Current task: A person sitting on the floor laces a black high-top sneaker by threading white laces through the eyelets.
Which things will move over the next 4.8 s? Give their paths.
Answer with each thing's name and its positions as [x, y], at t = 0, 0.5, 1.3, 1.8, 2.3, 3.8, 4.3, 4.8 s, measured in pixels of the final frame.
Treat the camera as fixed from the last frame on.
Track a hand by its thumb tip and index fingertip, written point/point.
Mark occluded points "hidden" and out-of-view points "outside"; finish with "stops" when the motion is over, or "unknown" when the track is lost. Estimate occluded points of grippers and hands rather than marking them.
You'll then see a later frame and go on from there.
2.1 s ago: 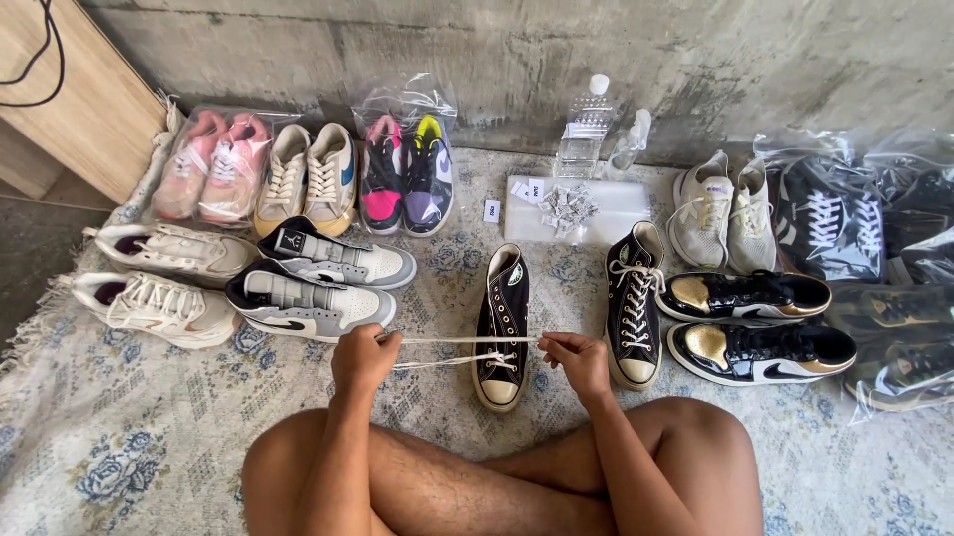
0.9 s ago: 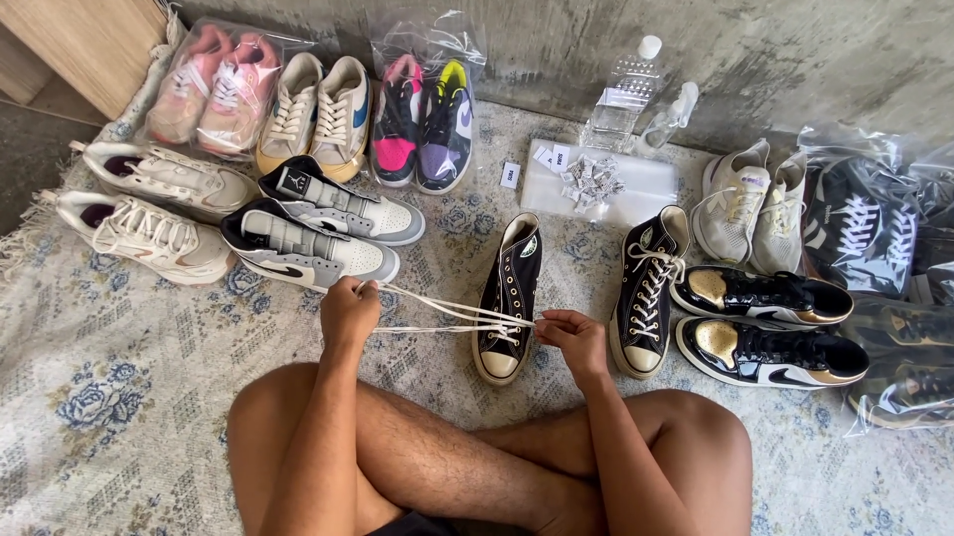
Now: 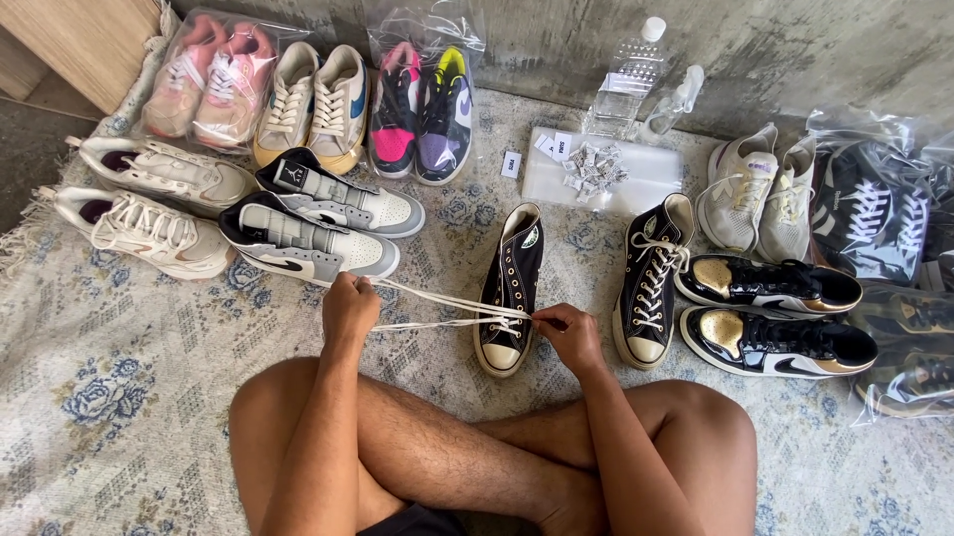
white shoelace: [438, 301] [441, 305] [440, 304] [438, 293] [440, 298] [419, 323] [424, 325] [427, 325]
left hand: [366, 282]/[369, 289] [374, 287]/[377, 293] [374, 287]/[376, 295] [365, 270]/[370, 273] [368, 278]/[369, 280] [527, 316]/[520, 312] [527, 311]/[528, 313] [531, 318]/[528, 317]

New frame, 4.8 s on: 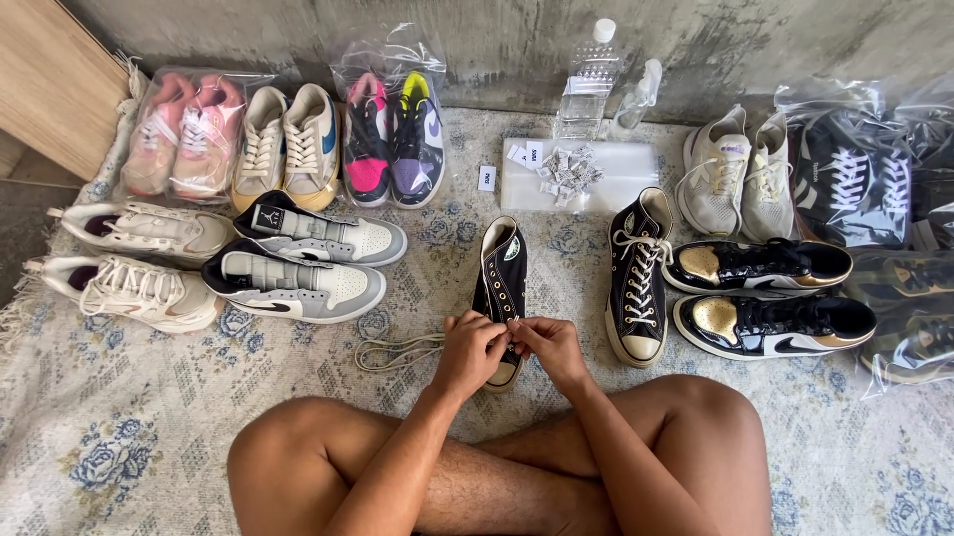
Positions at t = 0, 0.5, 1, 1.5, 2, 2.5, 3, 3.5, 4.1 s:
white shoelace: [405, 351] [398, 347] [394, 345] [391, 352] [384, 374] [395, 382] [400, 368] [403, 370] [477, 304]
left hand: [509, 333]/[506, 331] [506, 322]/[507, 319] [503, 319]/[501, 315] [499, 317]/[501, 313] [493, 321]/[500, 320] [490, 325]/[498, 325] [491, 308]/[500, 310] [491, 312]/[499, 309] [434, 278]/[439, 272]
right hand: [516, 324]/[511, 324] [508, 325]/[501, 324] [500, 328]/[495, 331] [501, 333]/[496, 330] [510, 339]/[493, 343] [492, 333]/[488, 327] [495, 326]/[487, 333] [504, 331]/[488, 335] [514, 328]/[503, 340]

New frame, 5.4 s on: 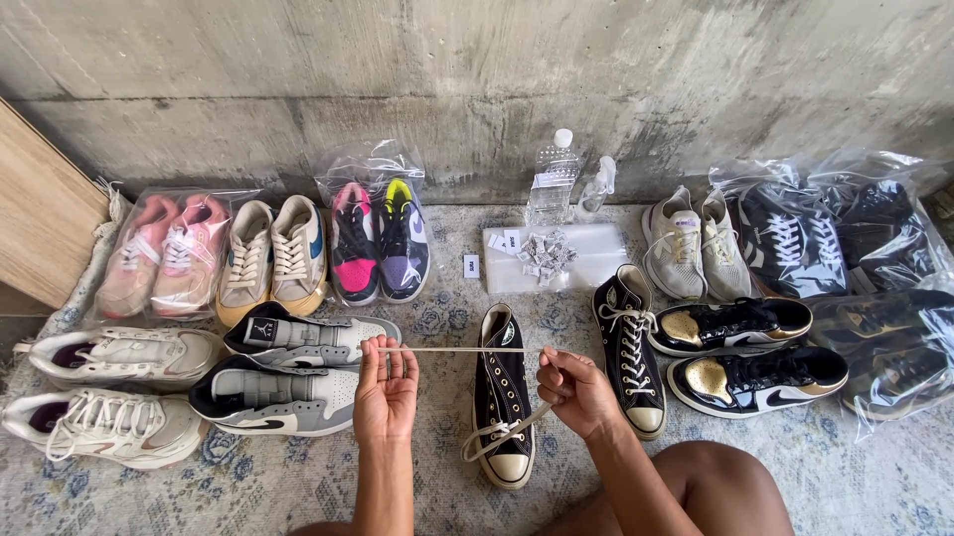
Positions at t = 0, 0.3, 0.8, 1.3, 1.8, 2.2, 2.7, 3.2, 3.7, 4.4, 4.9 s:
white shoelace: [474, 350] [484, 355] [510, 429] [503, 430] [484, 357] [463, 355] [457, 357] [454, 378] [482, 375] [457, 384] [442, 376]
left hand: [362, 350]/[371, 341] [389, 348]/[397, 342] [513, 378]/[510, 349] [486, 364]/[486, 348] [439, 352]/[434, 339] [400, 348]/[401, 339] [403, 341]/[408, 324] [421, 356]/[432, 348] [473, 370]/[482, 353] [447, 353]/[457, 340] [424, 347]/[434, 332]
right hand: [554, 351]/[545, 361] [564, 350]/[556, 357] [523, 362]/[516, 377] [517, 365]/[509, 379] [524, 369]/[518, 382] [532, 369]/[525, 379] [530, 370]/[524, 380] [514, 387]/[507, 396] [508, 387]/[499, 396] [514, 389]/[504, 396] [519, 384]/[511, 393]

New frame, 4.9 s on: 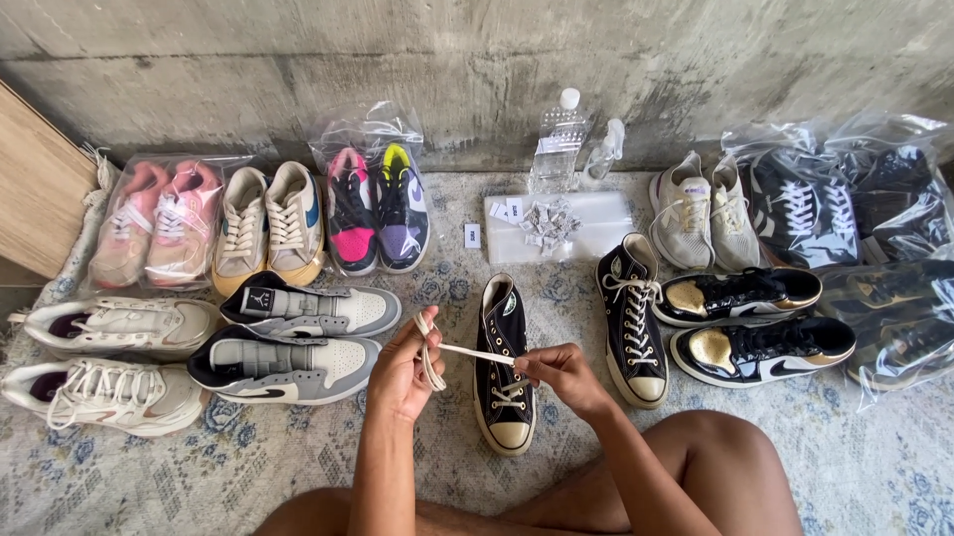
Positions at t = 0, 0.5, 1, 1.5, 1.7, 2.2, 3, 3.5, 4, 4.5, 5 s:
white shoelace: [440, 353] [430, 352] [425, 350] [425, 354] [427, 359] [437, 362] [494, 399] [502, 405] [503, 406] [501, 408] [496, 400]
left hand: [422, 323]/[431, 307] [409, 321]/[418, 305] [405, 318]/[415, 300] [408, 319]/[420, 299] [414, 320]/[426, 301] [430, 320]/[441, 303] [489, 404]/[493, 405] [503, 415]/[499, 406] [501, 415]/[488, 399] [500, 413]/[491, 400] [501, 416]/[501, 414]
right hand: [520, 362]/[511, 370] [498, 372]/[490, 370] [495, 373]/[491, 374] [501, 381]/[496, 382] [502, 383]/[499, 382] [499, 387]/[498, 382] [497, 383]/[499, 388] [503, 382]/[498, 384] [506, 381]/[497, 378] [500, 388]/[495, 385] [499, 388]/[494, 385]

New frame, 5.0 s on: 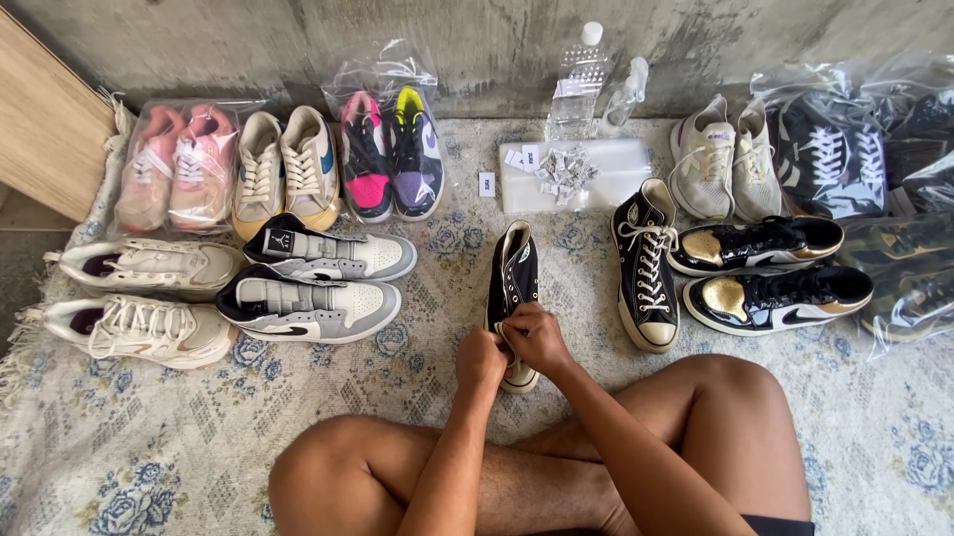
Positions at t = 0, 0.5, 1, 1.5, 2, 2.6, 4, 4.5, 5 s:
white shoelace: [502, 339] [502, 342] [496, 337] [493, 325] [484, 318] [477, 293] [509, 276] [510, 265] [526, 262]
left hand: [507, 354]/[507, 353] [505, 357]/[499, 352] [504, 357]/[496, 347] [493, 308]/[485, 301] [472, 289]/[474, 299] [470, 264]/[487, 267] [511, 229]/[531, 249] [524, 204]/[538, 226] [543, 202]/[553, 229]

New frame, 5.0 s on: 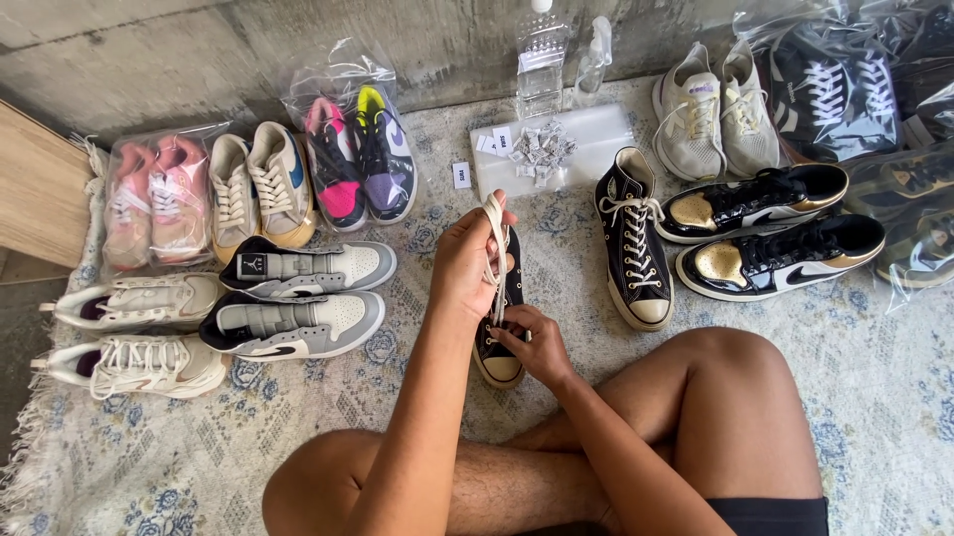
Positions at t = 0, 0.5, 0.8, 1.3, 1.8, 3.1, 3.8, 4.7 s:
white shoelace: [496, 253] [497, 259] [512, 254] [570, 276] [548, 285] [496, 319] [498, 299] [503, 337]
left hand: [494, 192]/[511, 219] [492, 199]/[510, 222] [514, 192]/[530, 218] [551, 273]/[575, 265] [508, 334]/[508, 333] [511, 352]/[501, 337] [497, 335]/[502, 336] [513, 419]/[511, 414]
right hand: [493, 332]/[498, 318] [494, 329]/[500, 323] [494, 331]/[498, 325] [499, 331]/[497, 329] [490, 322]/[490, 320] [480, 284]/[479, 286] [489, 304]/[486, 309] [500, 271]/[498, 278]

